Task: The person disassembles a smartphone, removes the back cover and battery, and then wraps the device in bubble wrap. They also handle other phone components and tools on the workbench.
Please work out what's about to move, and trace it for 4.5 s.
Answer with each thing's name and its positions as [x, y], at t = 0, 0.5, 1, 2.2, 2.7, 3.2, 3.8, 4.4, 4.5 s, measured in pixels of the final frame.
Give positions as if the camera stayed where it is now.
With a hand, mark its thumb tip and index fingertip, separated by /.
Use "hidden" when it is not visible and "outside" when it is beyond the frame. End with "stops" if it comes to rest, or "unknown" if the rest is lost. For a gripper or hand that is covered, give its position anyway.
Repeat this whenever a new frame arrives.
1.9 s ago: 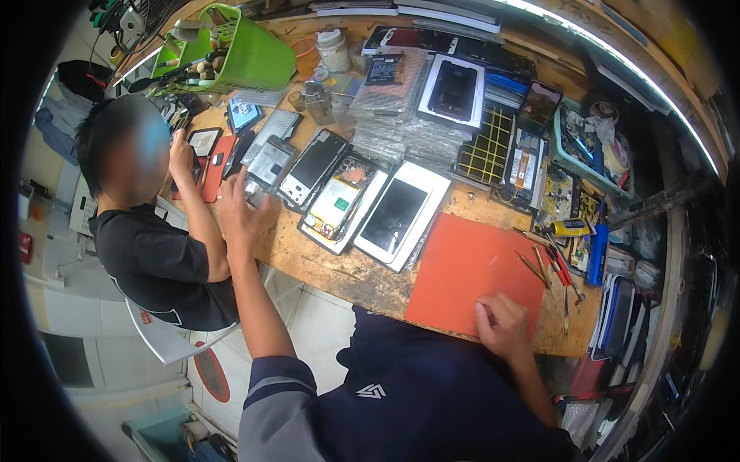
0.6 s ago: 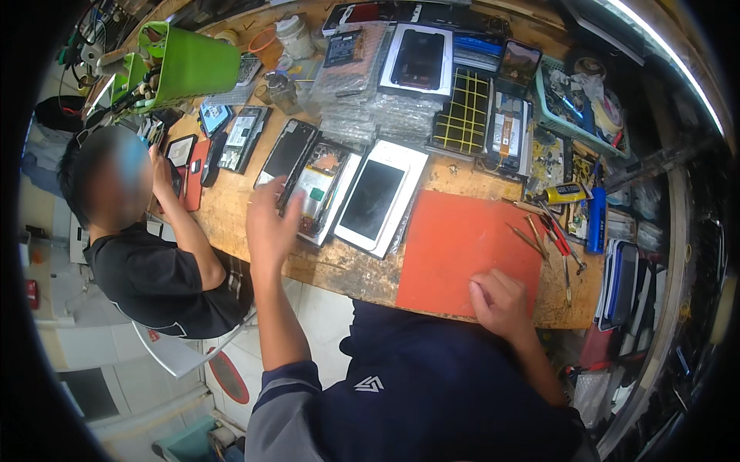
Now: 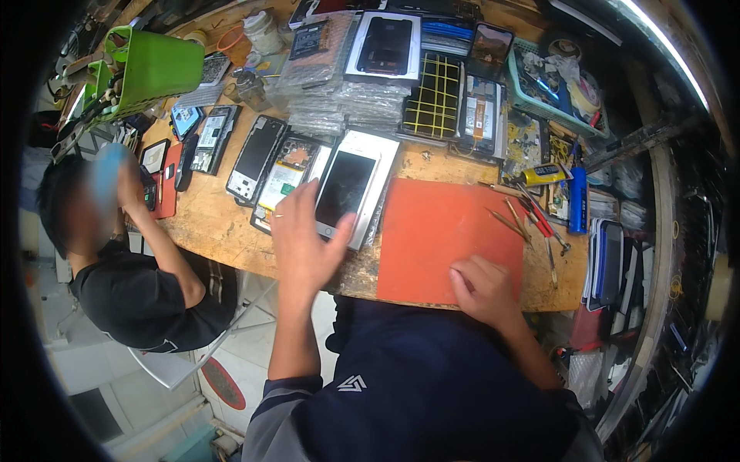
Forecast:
backless phone with silver interior: [212, 139] [212, 139] [213, 134] [388, 204] [448, 228] [449, 225] [523, 207] [525, 220] [532, 218]
bubble-wrapped phone screen: [224, 140] [224, 140] [225, 136] [409, 220] [479, 239] [494, 241] stops
left hand: [342, 218]/[310, 185] [382, 232]/[345, 195] [213, 150]/[195, 143] [379, 248]/[348, 176] [441, 271]/[413, 211] [430, 265]/[403, 202] [439, 239]/[436, 212] [455, 243]/[461, 219] [445, 236]/[452, 220]
right hand: [457, 273]/[457, 271] [456, 273]/[455, 270] [456, 271]/[456, 269] [457, 271]/[458, 266] [464, 233]/[468, 213] [475, 250]/[481, 229] [527, 241]/[505, 210] [520, 254]/[487, 213] [542, 243]/[498, 205]

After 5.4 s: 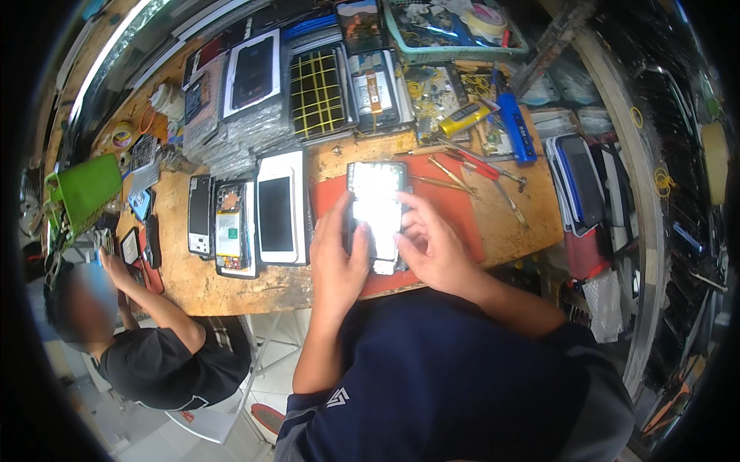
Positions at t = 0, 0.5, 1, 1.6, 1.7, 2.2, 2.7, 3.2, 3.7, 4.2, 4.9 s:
backless phone with silver interior: [376, 215] [380, 201] [188, 224] [174, 231] [173, 237] stops
bubble-wrapped phone screen: [395, 215] [398, 206] [202, 221] [184, 228] [183, 236] stops
black-screen phone with orange-edged battery: [230, 224] [230, 224] [230, 224] [230, 224] [230, 224] [233, 219] [194, 224] [359, 222] stops
left hand: [362, 224]/[344, 193] [410, 239]/[370, 183] [221, 248]/[177, 219] [191, 237]/[171, 224] [206, 235]/[192, 226] [231, 237]/[218, 228] [209, 249]/[201, 247] [375, 250]/[363, 233] [377, 252]/[363, 236] [378, 252]/[364, 237] [349, 254]/[351, 245]
right hand: [397, 242]/[399, 196] [439, 206]/[437, 196] [438, 209]/[436, 202] [430, 214]/[427, 208] [429, 215]/[427, 209] [428, 221]/[426, 212] [418, 229]/[412, 213] [378, 267]/[366, 198] [382, 268]/[363, 206] [382, 269]/[364, 204] [383, 276]/[362, 207]

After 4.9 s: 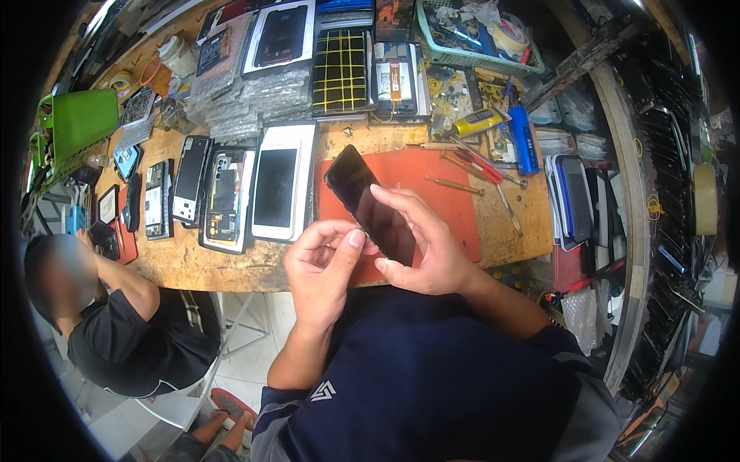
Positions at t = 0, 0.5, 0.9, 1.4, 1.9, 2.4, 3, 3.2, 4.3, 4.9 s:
black-screen phone with orange-edged battery: [370, 206] [369, 207] [371, 207] [376, 205] [431, 190] [433, 189] [481, 177] [482, 179] [470, 159] [470, 158]
black phone midframe: [227, 196] [227, 196] [227, 196] [227, 196] [225, 195] [199, 193] [396, 241] stops
left hand: [355, 236]/[357, 227] [355, 238]/[356, 232] [355, 238]/[357, 231] [357, 235]/[363, 226] [232, 232]/[225, 231] [195, 237]/[195, 239] [340, 276]/[345, 271] [336, 275]/[339, 267] [263, 249]/[263, 242] [346, 254]/[333, 236]
right hand: [383, 264]/[373, 190] [383, 264]/[373, 193] [383, 263]/[375, 193] [385, 258]/[380, 190] [455, 207]/[417, 180] [452, 203]/[419, 180] [497, 193]/[469, 169] [497, 196]/[471, 169] [454, 186]/[461, 163] [365, 257]/[361, 246]

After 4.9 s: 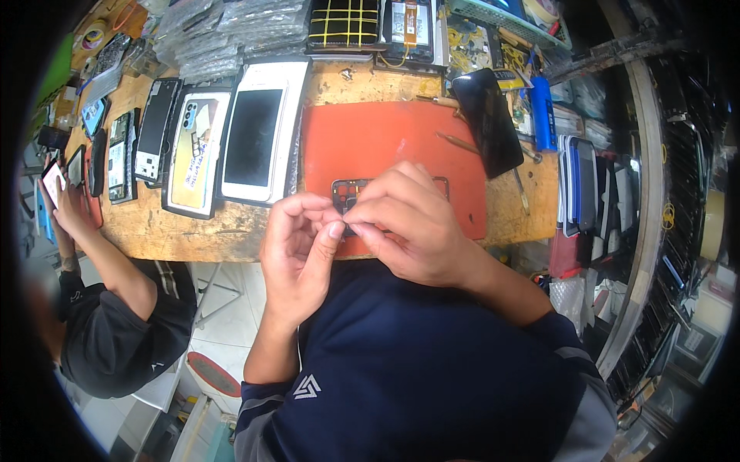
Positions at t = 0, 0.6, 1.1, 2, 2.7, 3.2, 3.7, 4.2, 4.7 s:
black phone midframe: [390, 206] [390, 206] [390, 206] [390, 206] [388, 203] [389, 203] [394, 189] [403, 161] [406, 153]
tiny phone side button: [343, 219] [342, 230] [348, 216] [374, 224] [366, 226] [365, 226] hidden hidden hidden
left hand: [337, 223]/[321, 200] [334, 231]/[317, 204] [339, 221]/[320, 189] [364, 227]/[350, 194] [354, 237]/[356, 230] [355, 237]/[358, 230] [361, 236]/[371, 224] [380, 202]/[384, 198] [392, 193]/[393, 189]
right hand: [360, 227]/[358, 216] [355, 237]/[356, 228] [363, 224]/[362, 215] [385, 232]/[387, 222] [384, 235]/[379, 227] [385, 235]/[377, 229] [396, 229]/[387, 224] [410, 193]/[406, 192] [417, 183]/[417, 182]

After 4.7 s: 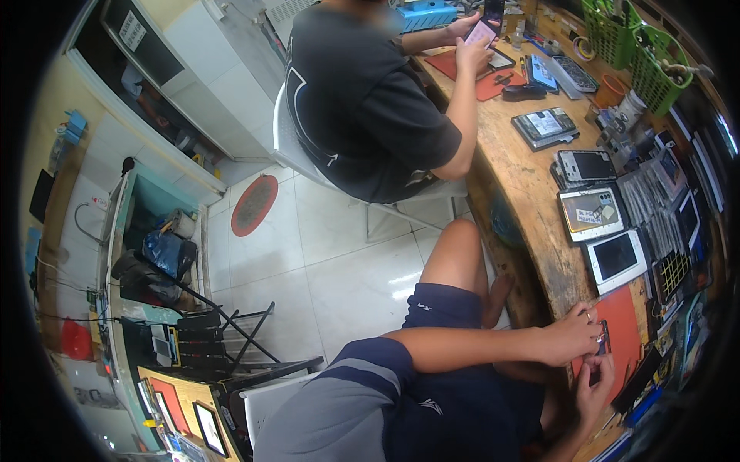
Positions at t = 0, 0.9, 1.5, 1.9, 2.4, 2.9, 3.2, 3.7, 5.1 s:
left hand: [580, 356]/[582, 355] [584, 364]/[584, 362] [571, 358]/[581, 357] [575, 280]/[579, 276] [564, 173]/[563, 171] [568, 183]/[570, 181] [570, 183]/[571, 182] [578, 189]/[577, 186] [527, 287]/[533, 285]
right hand: [587, 368]/[590, 367] [585, 377]/[589, 378] [575, 375]/[581, 371] [510, 397]/[516, 395] [485, 358]/[488, 356] [482, 357]/[485, 355] [480, 358]/[483, 356] [478, 359]/[481, 358] [559, 361]/[566, 356]

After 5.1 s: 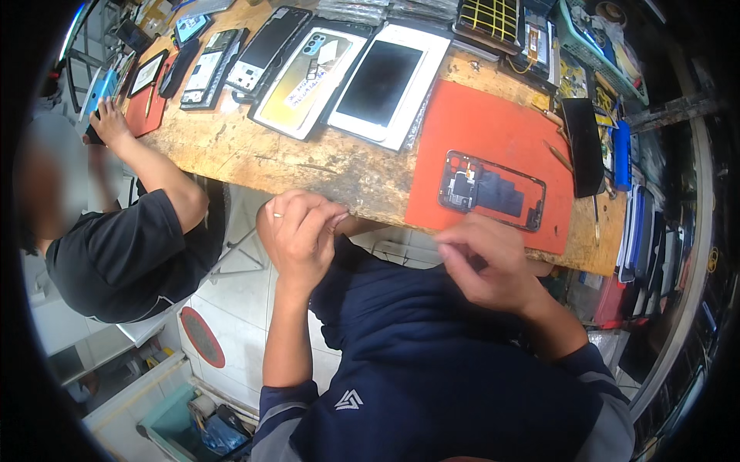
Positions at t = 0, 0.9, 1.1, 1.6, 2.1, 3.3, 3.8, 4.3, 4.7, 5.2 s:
left hand: [337, 213]/[337, 208] [257, 244]/[260, 245] [266, 246]/[266, 245] [272, 249]/[269, 243] [273, 240]/[269, 234] [337, 240]/[331, 233] [334, 244]/[327, 235] [333, 242]/[325, 233] [306, 237]/[308, 232] [341, 272]/[346, 270]
right hand: [448, 247]/[446, 241] [483, 284]/[482, 271] [431, 290]/[425, 280] [382, 251]/[372, 232] [376, 257]/[364, 242] [412, 182]/[408, 173] [417, 163]/[415, 156] [411, 166]/[407, 161] [330, 145]/[317, 131] [327, 119]/[323, 117]

